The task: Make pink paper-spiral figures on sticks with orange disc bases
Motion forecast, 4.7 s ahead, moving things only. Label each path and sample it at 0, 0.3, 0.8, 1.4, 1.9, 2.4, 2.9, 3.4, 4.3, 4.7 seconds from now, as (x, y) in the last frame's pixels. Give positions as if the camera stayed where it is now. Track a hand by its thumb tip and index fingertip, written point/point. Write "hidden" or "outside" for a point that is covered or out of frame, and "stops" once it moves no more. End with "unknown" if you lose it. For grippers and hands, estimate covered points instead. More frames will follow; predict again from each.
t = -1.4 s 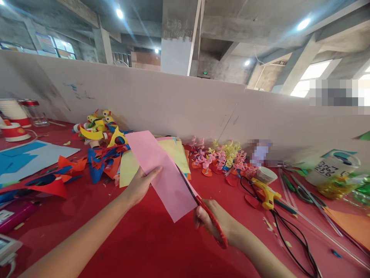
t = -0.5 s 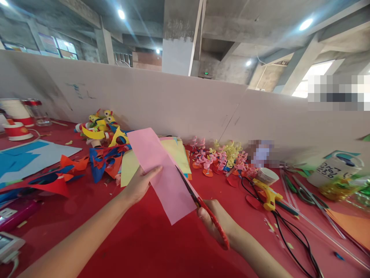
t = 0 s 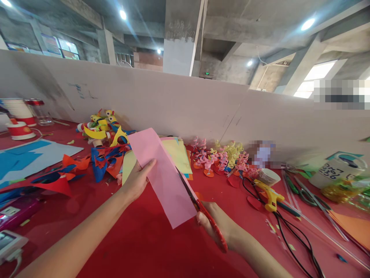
pink paper sheet: (164, 175) (167, 180) (168, 180) (167, 180) (171, 183) (172, 185) (172, 186) (172, 186) (176, 192) (177, 192)
left hand: (157, 159)/(156, 153) (161, 164)/(162, 157) (162, 164)/(163, 158) (162, 164)/(163, 159) (167, 168)/(169, 164) stops
right hand: (194, 214)/(205, 226) (195, 212)/(206, 223) (196, 209)/(202, 220) (197, 209)/(204, 220) (195, 211)/(204, 220) (196, 211)/(204, 217) (196, 212)/(206, 218) (195, 209)/(209, 217) (197, 213)/(207, 219) (198, 211)/(206, 218)

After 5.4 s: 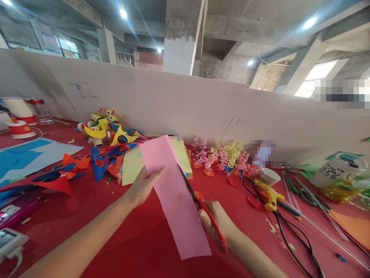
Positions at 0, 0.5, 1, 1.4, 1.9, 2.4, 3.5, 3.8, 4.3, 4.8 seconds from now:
pink paper sheet: (174, 193) (180, 199) (182, 202) (182, 202) (181, 203) (185, 210) (184, 213) (187, 217) stops
left hand: (166, 167)/(169, 164) (172, 173)/(174, 169) (173, 174)/(174, 170) (173, 174)/(175, 170) (167, 168)/(170, 167) (173, 175)/(176, 175) (168, 167)/(170, 165) (173, 174)/(177, 173) (174, 174)/(177, 173) (175, 176)/(178, 176)
right hand: (194, 209)/(207, 218) (198, 211)/(205, 217) (199, 209)/(200, 218) (198, 208)/(204, 217) (195, 215)/(206, 219) (200, 211)/(208, 217) (196, 216)/(205, 219) (199, 214)/(203, 219) (198, 211)/(204, 220) (197, 213)/(205, 217)

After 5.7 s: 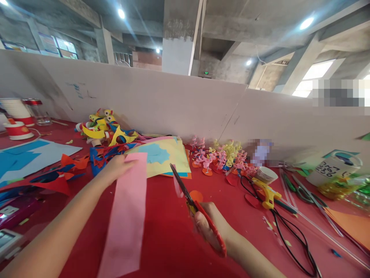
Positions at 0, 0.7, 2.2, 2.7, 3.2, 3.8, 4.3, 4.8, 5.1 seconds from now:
scissors with red and yellow handles: (195, 205) hidden (251, 195) stops
narrow pink paper strip: (178, 188) (163, 207) (202, 181) (202, 186) (202, 196) (198, 198) (193, 199) (191, 197) (189, 196)

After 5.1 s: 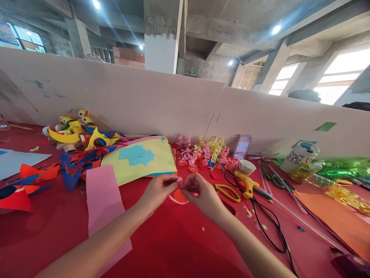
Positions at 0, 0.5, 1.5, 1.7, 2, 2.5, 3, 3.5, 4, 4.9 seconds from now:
narrow pink paper strip: (172, 198) (174, 201) (177, 205) (177, 206) (176, 207) (168, 212) (165, 218) (168, 214) (168, 212) (161, 212)
left hand: (183, 182)/(185, 186) (186, 186)/(188, 185) (185, 197)/(190, 186) (184, 198)/(189, 187) (185, 200)/(189, 191) (181, 203)/(183, 205) (183, 207)/(187, 212) (188, 201)/(187, 206) (188, 200)/(184, 202) (186, 198)/(183, 201)
right hand: (182, 191)/(186, 187) (184, 185)/(188, 182) (186, 190)/(187, 196) (186, 196)/(187, 200) (188, 199)/(189, 203) (189, 202)/(190, 204) (189, 204)/(189, 208) (189, 202)/(190, 206) (187, 198)/(189, 203) (189, 196)/(189, 200)

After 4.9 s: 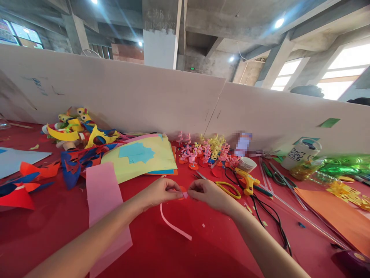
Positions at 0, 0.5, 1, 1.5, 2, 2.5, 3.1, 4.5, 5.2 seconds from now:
narrow pink paper strip: (161, 209) (161, 209) (168, 209) (170, 209) (168, 209) (161, 209) (163, 209) (160, 209) (166, 210)
left hand: (186, 195)/(183, 198) (187, 193)/(184, 197) (189, 191)/(184, 196) (188, 193)/(185, 196) (185, 191)/(184, 196) (187, 196)/(184, 197) (187, 193)/(184, 197) (184, 185)/(182, 194) (186, 192)/(183, 195)
right hand: (189, 193)/(189, 197) (189, 192)/(189, 196) (187, 193)/(188, 197) (185, 189)/(187, 195) (188, 188)/(189, 192) (185, 192)/(187, 196) (182, 188)/(185, 194) (182, 184)/(183, 190) (182, 187)/(184, 193)

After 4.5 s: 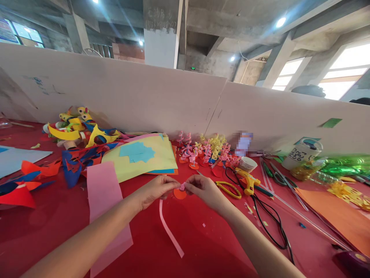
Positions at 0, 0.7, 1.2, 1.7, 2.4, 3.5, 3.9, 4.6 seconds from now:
narrow pink paper strip: (161, 208) (166, 209) (164, 211) (167, 211) (169, 211) (168, 215) (170, 215) (170, 217)
left hand: (185, 185)/(182, 193) (186, 192)/(183, 195) (185, 192)/(182, 195) (185, 188)/(182, 194) (185, 189)/(181, 191) (182, 193)/(180, 197) stops
right hand: (183, 183)/(184, 189) (182, 186)/(185, 192) (183, 183)/(184, 192) (182, 184)/(184, 192) (180, 187)/(185, 192) (180, 190)/(182, 191) (182, 191)/(184, 190) (182, 192)/(182, 189)

